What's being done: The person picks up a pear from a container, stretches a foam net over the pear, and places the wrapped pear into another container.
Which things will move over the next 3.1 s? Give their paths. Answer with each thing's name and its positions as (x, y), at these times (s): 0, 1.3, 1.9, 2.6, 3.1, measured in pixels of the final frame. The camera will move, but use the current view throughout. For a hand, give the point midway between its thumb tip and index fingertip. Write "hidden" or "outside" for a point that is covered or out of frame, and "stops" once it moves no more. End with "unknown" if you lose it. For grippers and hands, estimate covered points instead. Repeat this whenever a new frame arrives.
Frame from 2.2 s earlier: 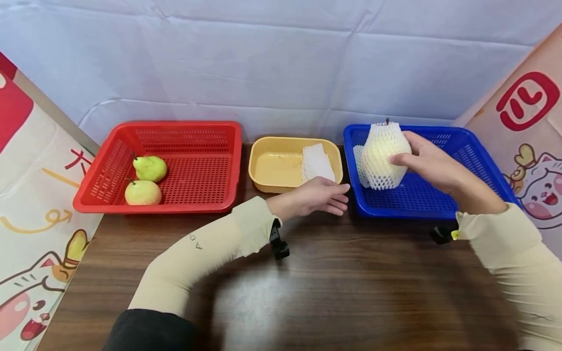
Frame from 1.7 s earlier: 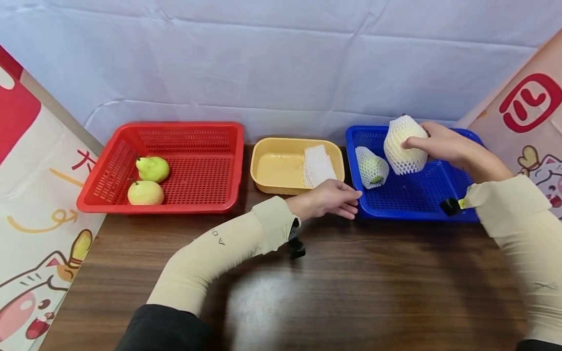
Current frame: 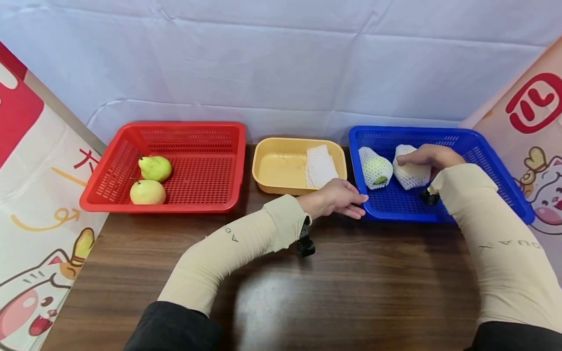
left hand: (369, 197) (369, 198) (369, 199) (352, 193) (299, 165)
right hand: (413, 161) (412, 163) (419, 158) (410, 141) (393, 142)

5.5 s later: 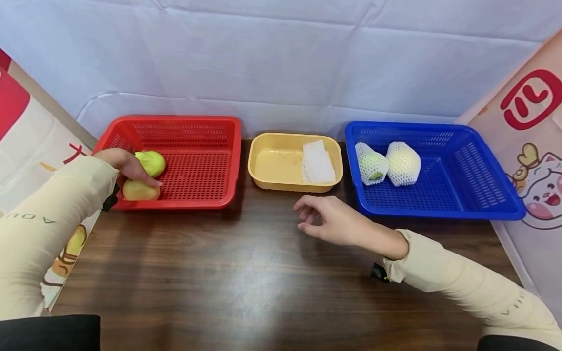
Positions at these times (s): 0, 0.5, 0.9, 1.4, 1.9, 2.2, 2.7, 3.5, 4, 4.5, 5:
round yellow pear: (141, 190) (140, 189) (135, 181) (128, 170) (156, 158) (186, 159) (237, 186) (277, 206) (287, 200) (288, 209) (295, 219)
right hand: (303, 220) (304, 220) (304, 220) (304, 217) (303, 216) (301, 212) (288, 200) (282, 206) (292, 199) (296, 203) (302, 214)

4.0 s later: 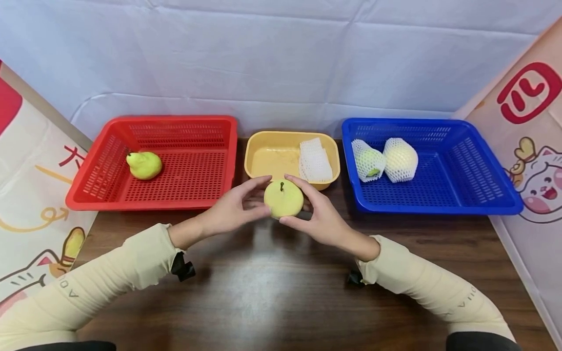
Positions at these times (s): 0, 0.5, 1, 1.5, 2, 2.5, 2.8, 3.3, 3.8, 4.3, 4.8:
round yellow pear: (284, 199) (284, 208) (293, 217) (295, 225) stops
left hand: (278, 191) (286, 206) (293, 216) (297, 223) (298, 225) (299, 225) (299, 225) (300, 225) (297, 222) (282, 206) (278, 193)
right hand: (289, 197) (293, 202) (300, 212) (301, 219) (301, 221) (302, 220) (302, 219) (303, 219) (308, 211) (320, 189) (323, 171)

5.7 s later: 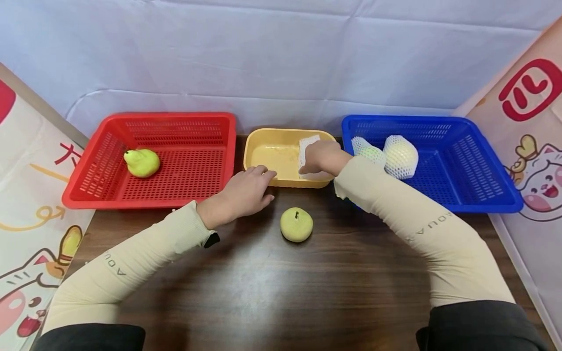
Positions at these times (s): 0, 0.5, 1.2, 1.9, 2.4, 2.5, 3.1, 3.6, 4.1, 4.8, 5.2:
white foam net sleeve: (309, 156) (309, 155) (312, 156) (304, 155) (295, 164) (294, 165) (291, 167) (295, 175) (303, 195) (291, 193) (301, 181)
left hand: (281, 185) (282, 180) (280, 163) (273, 139) (281, 135) (281, 137) (275, 144) (279, 148) (292, 159) (294, 160) (298, 157)
right hand: (315, 172) (322, 169) (328, 160) (326, 165) (319, 176) (318, 177) (318, 172) (322, 167) (307, 150) (309, 156) (316, 150)

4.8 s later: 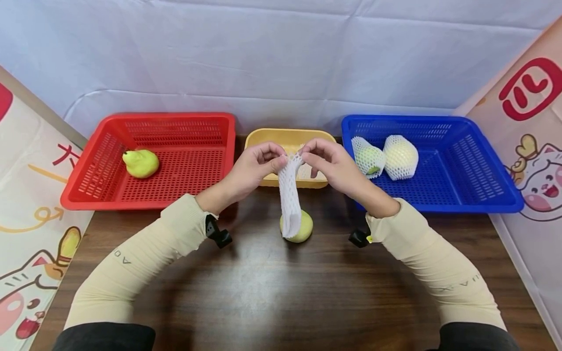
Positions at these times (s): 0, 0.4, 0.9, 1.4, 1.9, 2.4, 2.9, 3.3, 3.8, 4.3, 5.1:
white foam net sleeve: (291, 193) (301, 181) (306, 177) (302, 198) (300, 216) (298, 219) stops
left hand: (294, 160) (298, 157) (298, 163) (294, 181) (291, 195) (291, 204) (285, 205) (287, 202) (290, 204) (298, 223) (298, 225)
right hand: (309, 156) (316, 150) (315, 158) (315, 177) (314, 197) (313, 204) (314, 203) (314, 204) (308, 219) (310, 223) (311, 225)

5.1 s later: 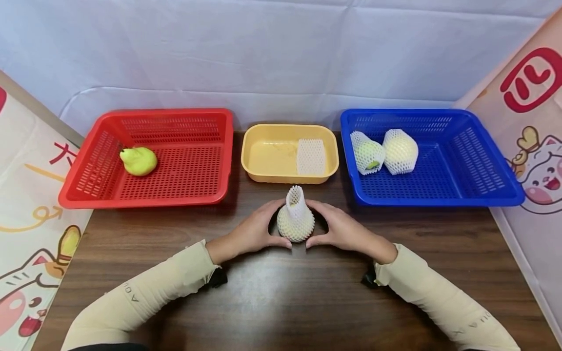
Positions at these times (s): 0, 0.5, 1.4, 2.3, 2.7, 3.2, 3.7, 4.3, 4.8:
round yellow pear: (296, 222) (296, 221) (296, 222) (296, 213) (293, 207) (295, 204) (297, 207) (321, 196) (375, 159)
white foam net sleeve: (296, 214) (296, 217) (296, 221) (296, 212) (293, 208) (295, 209) (297, 212) (321, 200) (375, 162)
left hand: (297, 220) (298, 220) (300, 221) (301, 214) (299, 212) (297, 208) (299, 211) (299, 185) (331, 184)
right hand: (310, 221) (309, 221) (307, 223) (307, 214) (307, 211) (305, 204) (307, 205) (334, 190) (386, 152)

